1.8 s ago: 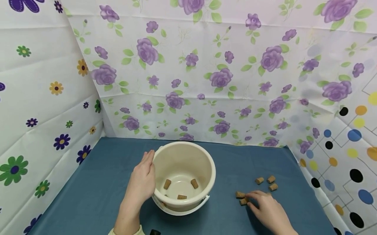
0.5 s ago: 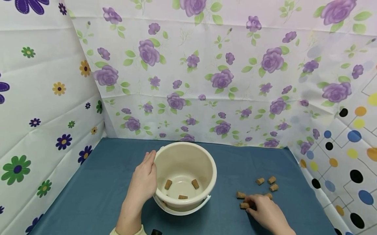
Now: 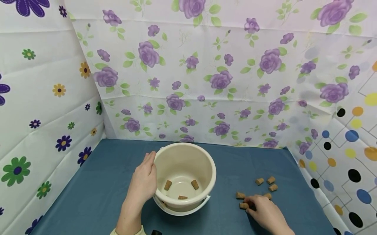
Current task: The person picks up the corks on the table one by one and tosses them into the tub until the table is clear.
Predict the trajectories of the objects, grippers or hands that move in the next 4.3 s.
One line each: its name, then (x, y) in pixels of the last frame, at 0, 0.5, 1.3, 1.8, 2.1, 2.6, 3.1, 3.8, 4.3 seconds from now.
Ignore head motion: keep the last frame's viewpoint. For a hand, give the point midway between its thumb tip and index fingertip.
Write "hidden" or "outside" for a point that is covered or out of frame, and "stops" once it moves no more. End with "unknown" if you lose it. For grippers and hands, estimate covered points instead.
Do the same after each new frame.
brown cork: (244, 206) (243, 205) (241, 195) (239, 186) (237, 179) (234, 174) (228, 169) (209, 164) (205, 167)
right hand: (240, 206) (239, 206) (236, 195) (234, 184) (232, 178) (230, 173) (225, 168) (206, 163) (202, 166)

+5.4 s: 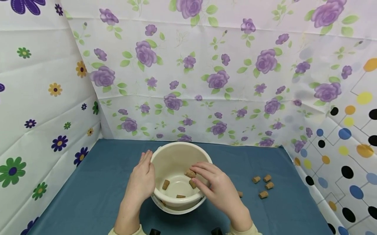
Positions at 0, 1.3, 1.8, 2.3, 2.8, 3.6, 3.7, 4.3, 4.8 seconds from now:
brown cork: (190, 174) (173, 193) stops
right hand: (189, 173) (189, 173) (195, 170) (201, 167) (214, 163) (230, 174) (231, 177) (234, 190) (234, 192)

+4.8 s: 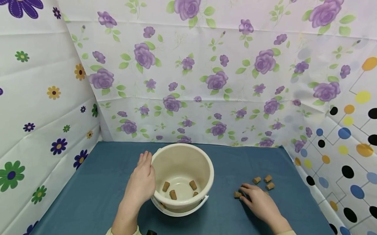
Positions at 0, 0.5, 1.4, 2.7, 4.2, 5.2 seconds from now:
brown cork: (238, 195) (238, 195) (238, 194) (236, 184) (218, 168) (198, 165)
right hand: (235, 193) (235, 195) (236, 195) (233, 183) (217, 169) (197, 165)

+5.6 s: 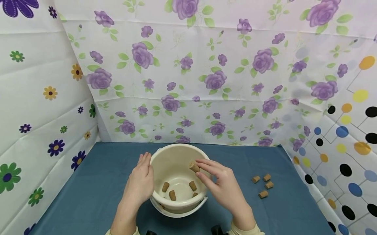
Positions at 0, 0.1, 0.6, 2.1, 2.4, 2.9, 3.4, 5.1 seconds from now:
brown cork: (194, 167) (194, 167) (194, 168) (188, 188) stops
right hand: (194, 167) (193, 167) (194, 168) (196, 168) (205, 169) (228, 172) (244, 181) (256, 193)

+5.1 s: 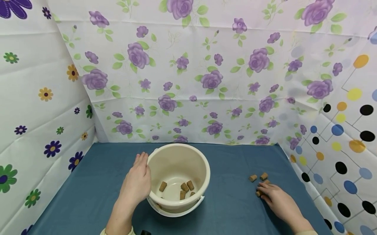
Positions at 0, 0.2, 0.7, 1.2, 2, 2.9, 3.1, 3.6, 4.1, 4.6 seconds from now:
brown cork: (259, 193) (259, 193) (258, 193) (258, 192) (255, 191) (242, 180) (237, 177) (226, 170) (215, 167) (201, 168)
right hand: (254, 192) (253, 192) (253, 193) (253, 191) (250, 190) (237, 180) (233, 176) (222, 169) (211, 165) (196, 167)

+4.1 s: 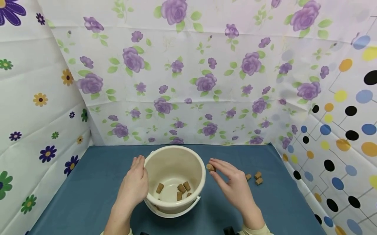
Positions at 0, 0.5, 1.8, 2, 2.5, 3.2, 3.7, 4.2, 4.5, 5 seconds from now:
brown cork: (210, 168) (196, 169) (180, 174) (179, 174) hidden hidden hidden hidden hidden hidden
right hand: (206, 166) (192, 168) (176, 173) (176, 173) (176, 173) (180, 173) (186, 173) (205, 172) (219, 175) (238, 185)

